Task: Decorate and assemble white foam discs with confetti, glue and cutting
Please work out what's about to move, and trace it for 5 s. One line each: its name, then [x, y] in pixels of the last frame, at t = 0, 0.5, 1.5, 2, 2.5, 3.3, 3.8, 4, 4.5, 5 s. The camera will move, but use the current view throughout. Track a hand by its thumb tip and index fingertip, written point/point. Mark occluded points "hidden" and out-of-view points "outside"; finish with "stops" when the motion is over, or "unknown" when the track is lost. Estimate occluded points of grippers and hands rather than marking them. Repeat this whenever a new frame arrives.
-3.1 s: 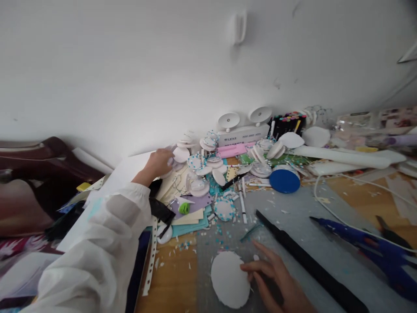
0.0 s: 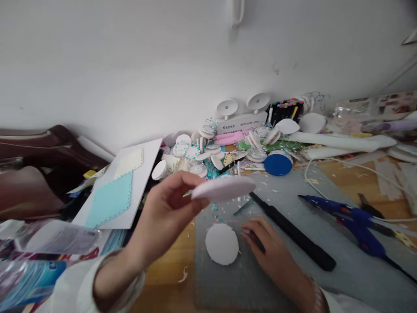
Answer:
large white foam disc: [223, 189] [207, 278] [211, 269] [217, 259] [216, 256] [212, 253] [205, 263] [206, 260] [205, 253] [216, 256]
small white foam piece: [246, 231] [248, 230] [222, 259] [219, 258] [218, 254] [248, 238] [264, 230] [270, 227] stops
long black cutting tool: [295, 233] [295, 233] [295, 233] [295, 233] [295, 233] [295, 233] [295, 233] [285, 224] [296, 228] [258, 277]
left hand: [209, 194]/[206, 182] [188, 299]/outside [202, 256]/[200, 243] [194, 236]/[215, 222] [197, 234]/[211, 220] [196, 236]/[209, 223] [203, 255]/[208, 240] [208, 262]/[215, 246] [202, 262]/[211, 255] [208, 262]/[216, 256]
right hand: [247, 237]/[241, 234] [250, 233]/[245, 228] [227, 267]/[220, 267] [222, 257]/[217, 259] [224, 260]/[217, 258] [236, 249]/[226, 241] [260, 233]/[254, 220] [271, 226]/[276, 212] [293, 237]/[284, 216] [255, 281]/[246, 266]

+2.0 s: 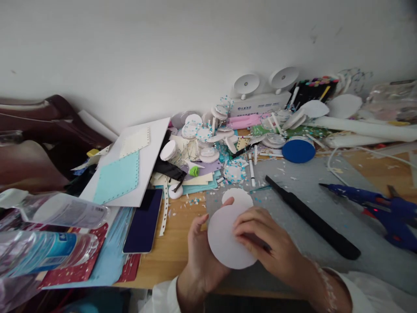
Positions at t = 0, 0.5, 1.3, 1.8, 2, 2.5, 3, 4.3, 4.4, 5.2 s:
large white foam disc: [233, 237] [230, 233] [225, 231] [220, 239] [222, 237] [219, 230] [229, 234] [217, 223] [207, 226] [217, 239]
small white foam piece: [237, 235] [235, 232] [266, 219] [281, 212] [287, 210] [287, 210] [287, 210] [287, 210] [287, 210] [270, 225]
long black cutting tool: [313, 219] [313, 219] [313, 219] [313, 219] [301, 208] [320, 211] [276, 255] [297, 227] [298, 225] [325, 214]
left hand: [210, 213]/[230, 201] [211, 212]/[225, 199] [210, 214]/[221, 203] [219, 231]/[223, 218] [224, 238]/[231, 224] [217, 238]/[226, 232] [222, 239]/[229, 234] [217, 228]/[222, 229] [213, 218]/[214, 221] [213, 229]/[210, 216]
right hand: [240, 235]/[236, 236] [242, 237]/[236, 235] [250, 228]/[239, 221] [277, 215]/[270, 202] [289, 209]/[293, 196] [320, 220]/[308, 198] [274, 259]/[263, 244] unknown

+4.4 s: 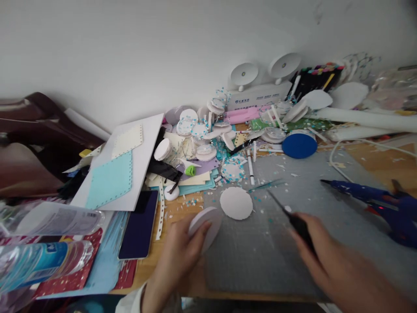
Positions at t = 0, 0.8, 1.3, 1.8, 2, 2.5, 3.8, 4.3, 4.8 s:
large white foam disc: [205, 230] [215, 244] [237, 255] [231, 251] [227, 247] [234, 252] [229, 249] [211, 229] [236, 250]
small white foam piece: [287, 209] [271, 228] [236, 250] [238, 251] [244, 241] [235, 245] [234, 245] [218, 229] [240, 242]
long black cutting tool: [300, 227] [324, 209] stops
left hand: [211, 222]/[212, 224] [210, 235]/[208, 218] [236, 248]/[231, 226] [228, 243]/[227, 228] [224, 242]/[222, 221] [230, 241]/[228, 224] [232, 241]/[222, 223] [218, 227]/[206, 210] [239, 239]/[230, 222]
right hand: [293, 235]/[289, 221] [273, 229]/[267, 228] [240, 250]/[237, 252] [242, 254]/[235, 251] [248, 247]/[240, 243] [242, 246]/[235, 247] [242, 250]/[234, 241] unknown

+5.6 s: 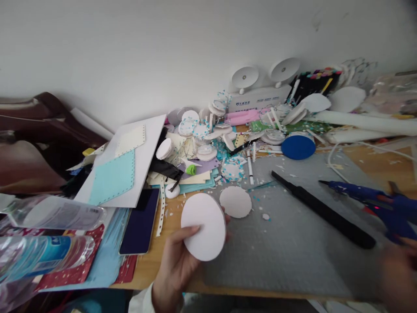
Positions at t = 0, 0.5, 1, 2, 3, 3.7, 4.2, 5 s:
large white foam disc: [203, 227] [202, 230] [218, 213] [223, 221] stops
blue hot glue gun: [381, 203] hidden hidden hidden [285, 221] [286, 220] [294, 224] [281, 227]
left hand: [202, 226]/[207, 204] [177, 210]/[201, 193] [202, 187]/[226, 186] [211, 192]/[236, 195] [211, 191]/[236, 194] [211, 192]/[236, 195] [210, 190]/[236, 193] [213, 192]/[241, 195]

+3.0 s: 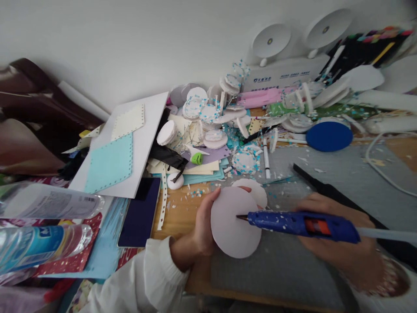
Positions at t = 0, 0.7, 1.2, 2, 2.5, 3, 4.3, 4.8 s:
large white foam disc: [236, 223] [237, 223] [235, 222] [237, 224] [235, 222] [235, 223] [234, 217] [231, 209]
blue hot glue gun: [310, 225] [312, 224] [322, 230] [306, 233] [315, 230] [316, 229] hidden hidden
left hand: [221, 186]/[251, 190] [222, 187]/[252, 192] [220, 185]/[252, 190] [225, 188]/[258, 192] [222, 187]/[254, 190] [222, 187]/[255, 191] [217, 184]/[247, 183] [211, 182]/[245, 182]
right hand: [298, 222]/[299, 214] [296, 221]/[297, 214] [297, 225]/[302, 216] [297, 234]/[297, 218] [295, 228]/[300, 218] [291, 226]/[299, 216] unknown

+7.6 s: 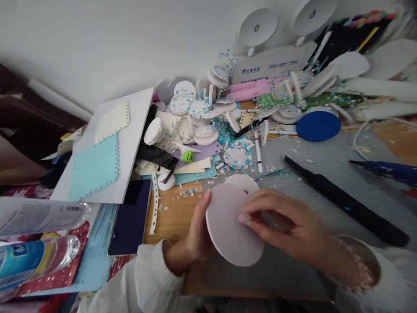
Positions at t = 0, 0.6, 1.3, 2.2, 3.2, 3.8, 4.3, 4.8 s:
large white foam disc: [235, 224] [236, 225] [231, 220] [231, 227] [228, 235] [223, 224] [187, 239] [230, 289]
small white foam piece: [244, 218] [239, 218] [234, 217] [240, 232] [232, 233] [227, 222] [191, 242] hidden
left hand: [217, 188]/[244, 197] [218, 191]/[248, 198] [203, 194]/[236, 190] [235, 306]/[234, 195] [189, 211]/[235, 189] [189, 193]/[234, 185] [147, 237]/[193, 186] outside/[244, 237]
right hand: [248, 219]/[245, 217] [248, 225]/[238, 222] [272, 237]/[256, 228] [251, 236]/[243, 235] [281, 257]/[263, 255] [274, 236]/[262, 206] unknown

